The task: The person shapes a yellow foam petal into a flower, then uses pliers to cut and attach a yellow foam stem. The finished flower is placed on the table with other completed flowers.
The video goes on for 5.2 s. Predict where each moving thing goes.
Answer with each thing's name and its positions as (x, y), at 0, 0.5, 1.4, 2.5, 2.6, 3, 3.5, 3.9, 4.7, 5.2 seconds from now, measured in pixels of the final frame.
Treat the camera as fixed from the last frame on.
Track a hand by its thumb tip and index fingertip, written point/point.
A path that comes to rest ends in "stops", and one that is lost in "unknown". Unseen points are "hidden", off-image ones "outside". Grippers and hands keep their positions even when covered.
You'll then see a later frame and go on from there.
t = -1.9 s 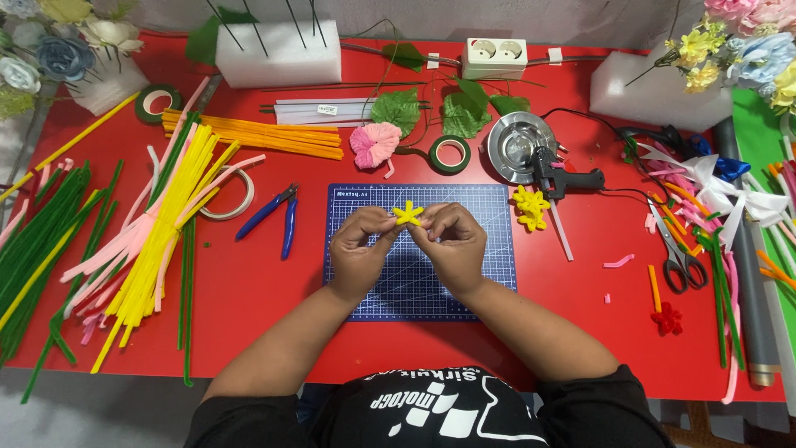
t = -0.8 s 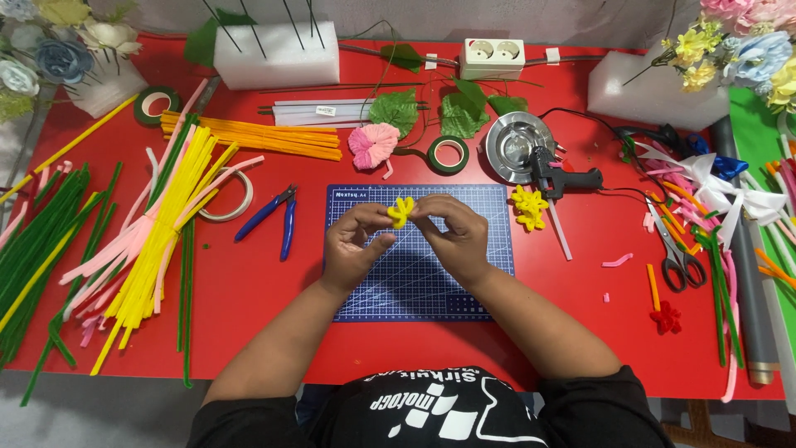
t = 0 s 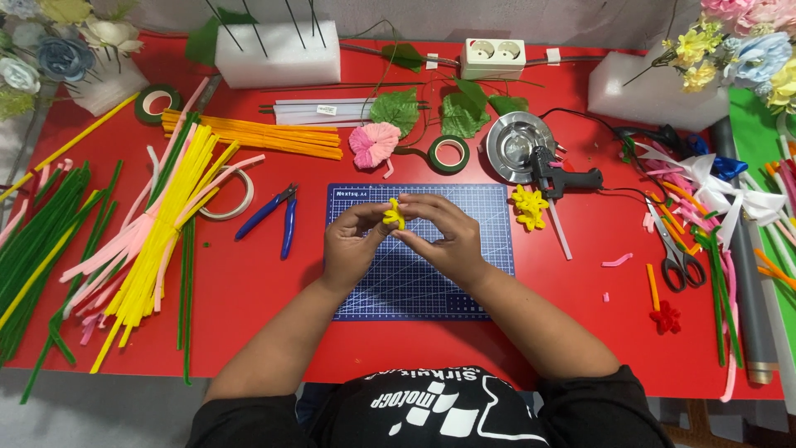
yellow pipe-cleaner flower: (394, 215) (392, 212) (400, 224) (389, 208) (389, 208) (394, 212) (391, 211) (399, 217) (405, 243) (400, 221)
left hand: (396, 221)/(390, 205) (392, 220)/(392, 203) (394, 229)/(390, 225) (388, 213)/(386, 199) (387, 210)/(386, 198) (399, 218)/(398, 204) (397, 219)/(396, 205) (402, 227)/(403, 211) (407, 247)/(414, 235) (403, 231)/(404, 213)
right hand: (396, 226)/(399, 206) (403, 219)/(398, 215) (403, 225)/(409, 215) (405, 214)/(401, 210) (404, 216)/(403, 212) (407, 211)/(404, 213) (409, 212)/(402, 207) (409, 211)/(406, 209) (412, 244)/(408, 237) (408, 215)/(404, 212)

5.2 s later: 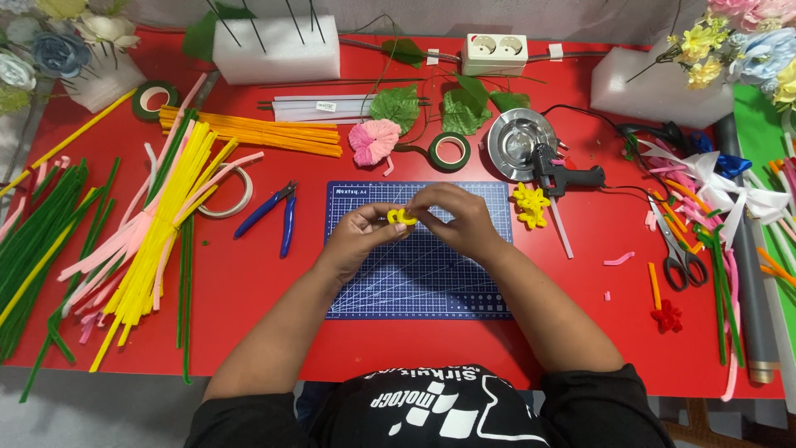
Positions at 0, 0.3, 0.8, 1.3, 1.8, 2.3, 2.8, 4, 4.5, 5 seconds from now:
left hand: (404, 228)/(405, 209) (401, 225)/(401, 206) (403, 222)/(405, 216) (403, 219)/(401, 206) (401, 218)/(397, 201) (406, 234)/(404, 216) (398, 215)/(389, 184) (401, 238)/(395, 196) (405, 233)/(403, 214) (394, 215)/(403, 197)

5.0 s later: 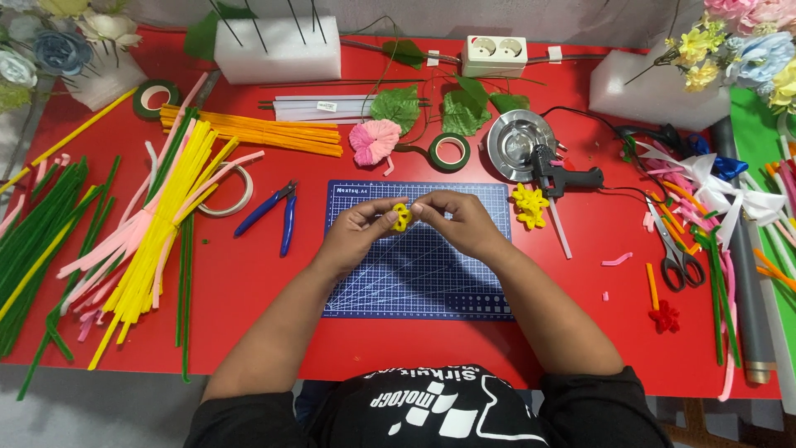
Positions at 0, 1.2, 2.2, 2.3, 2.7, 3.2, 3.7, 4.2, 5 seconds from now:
yellow pipe-cleaner flower: (400, 217) (400, 213) (410, 206) (411, 206) (438, 229) (450, 223) stops
left hand: (397, 215)/(406, 198) (396, 212)/(396, 207) (401, 214)/(401, 195) (403, 214)/(405, 195) (430, 235)/(434, 216) (443, 231)/(444, 214) (443, 232)/(441, 219) (447, 239)/(444, 221) (446, 233)/(443, 225)
right hand: (411, 203)/(406, 207) (410, 209)/(408, 206) (412, 208)/(408, 195) (415, 205)/(410, 193) (445, 224)/(440, 215) (451, 234)/(450, 216) (458, 231)/(452, 224) (456, 228)/(453, 222) (456, 232)/(454, 229)

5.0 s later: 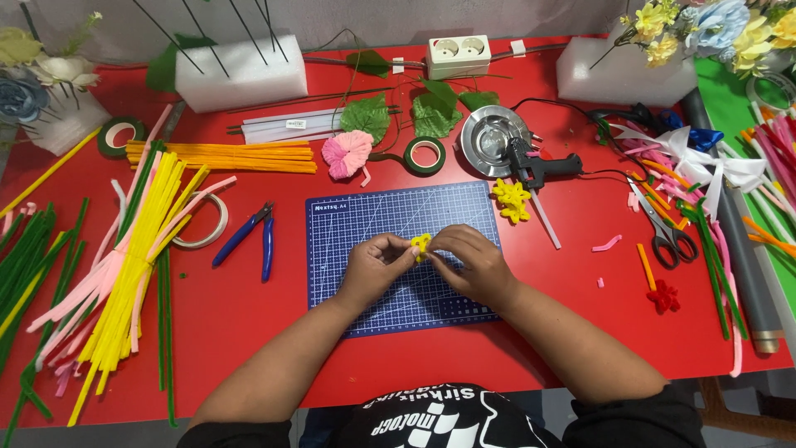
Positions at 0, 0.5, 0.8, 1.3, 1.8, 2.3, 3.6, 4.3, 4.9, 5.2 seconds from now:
yellow pipe-cleaner flower: (420, 246) (420, 248) (417, 241) (421, 238) (419, 242) (416, 240) (409, 251) (409, 256) (411, 246) (399, 239)
right hand: (428, 250)/(424, 248) (427, 251)/(423, 249) (429, 243)/(421, 240) (429, 241)/(426, 236) (425, 244)/(423, 228) (425, 242)/(426, 231) (427, 243)/(422, 251) (425, 247)/(418, 250) (429, 240)/(424, 244) (424, 241)/(420, 242)

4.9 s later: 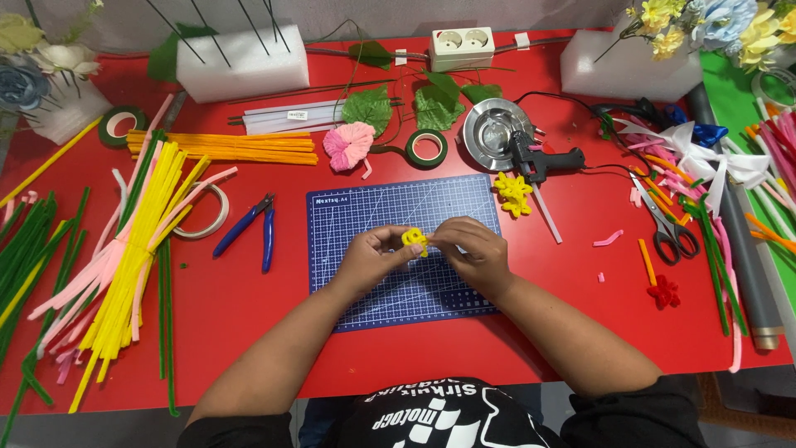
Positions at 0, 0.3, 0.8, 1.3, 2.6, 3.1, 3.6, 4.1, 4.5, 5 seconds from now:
yellow pipe-cleaner flower: (414, 241) (402, 234) (411, 251) (411, 249) (411, 263) (404, 243) (409, 259) (404, 232) (416, 237) (415, 245)
left hand: (420, 250)/(418, 232) (410, 241)/(411, 232) (416, 256)/(417, 252) (418, 253)/(418, 249) (413, 265)/(415, 262) (406, 244)/(410, 240) (415, 261)/(416, 260) (406, 244)/(402, 217) (410, 239)/(417, 229) (412, 248)/(415, 241)
right hand: (433, 236)/(428, 239) (428, 236)/(424, 237) (423, 245)/(417, 245) (426, 240)/(420, 245) (422, 249)/(416, 254) (428, 235)/(423, 234) (421, 248)/(416, 251) (430, 240)/(427, 219) (429, 233)/(425, 223) (426, 237)/(426, 235)

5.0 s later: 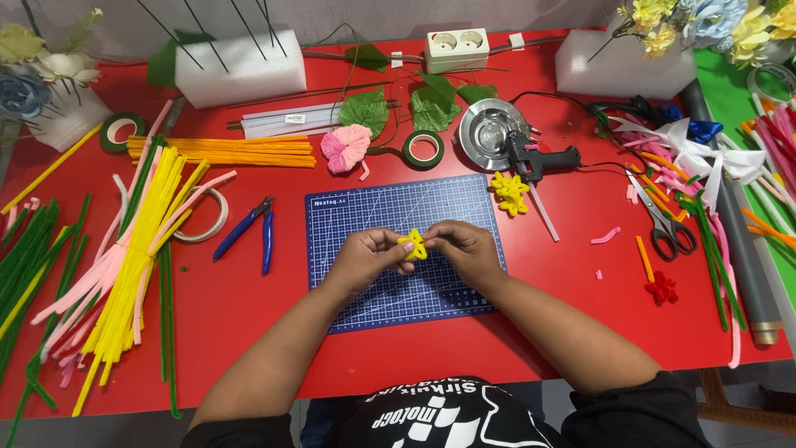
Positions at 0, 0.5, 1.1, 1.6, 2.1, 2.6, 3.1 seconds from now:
yellow pipe-cleaner flower: (413, 245) (415, 236) (509, 192) (505, 194) (510, 203) (502, 205) (470, 215)
yellow pipe-cleaner flower: (507, 187) (507, 187) (507, 187) (508, 195) (516, 203) (515, 217) (502, 209)
yellow pipe-cleaner flower: (512, 204) (512, 204) (512, 204) (513, 204) (521, 213) (531, 232) (531, 232)
left hand: (410, 248)/(413, 242) (411, 239)/(412, 227) (375, 215)/(376, 205) (375, 227)/(375, 214) (368, 225)/(368, 215) stops
right hand: (424, 238)/(424, 235) (424, 241)/(422, 221) (543, 164)/(544, 157) (500, 206)/(501, 189) (512, 221)/(508, 193) (513, 203)/(511, 187) (513, 181)/(512, 174)

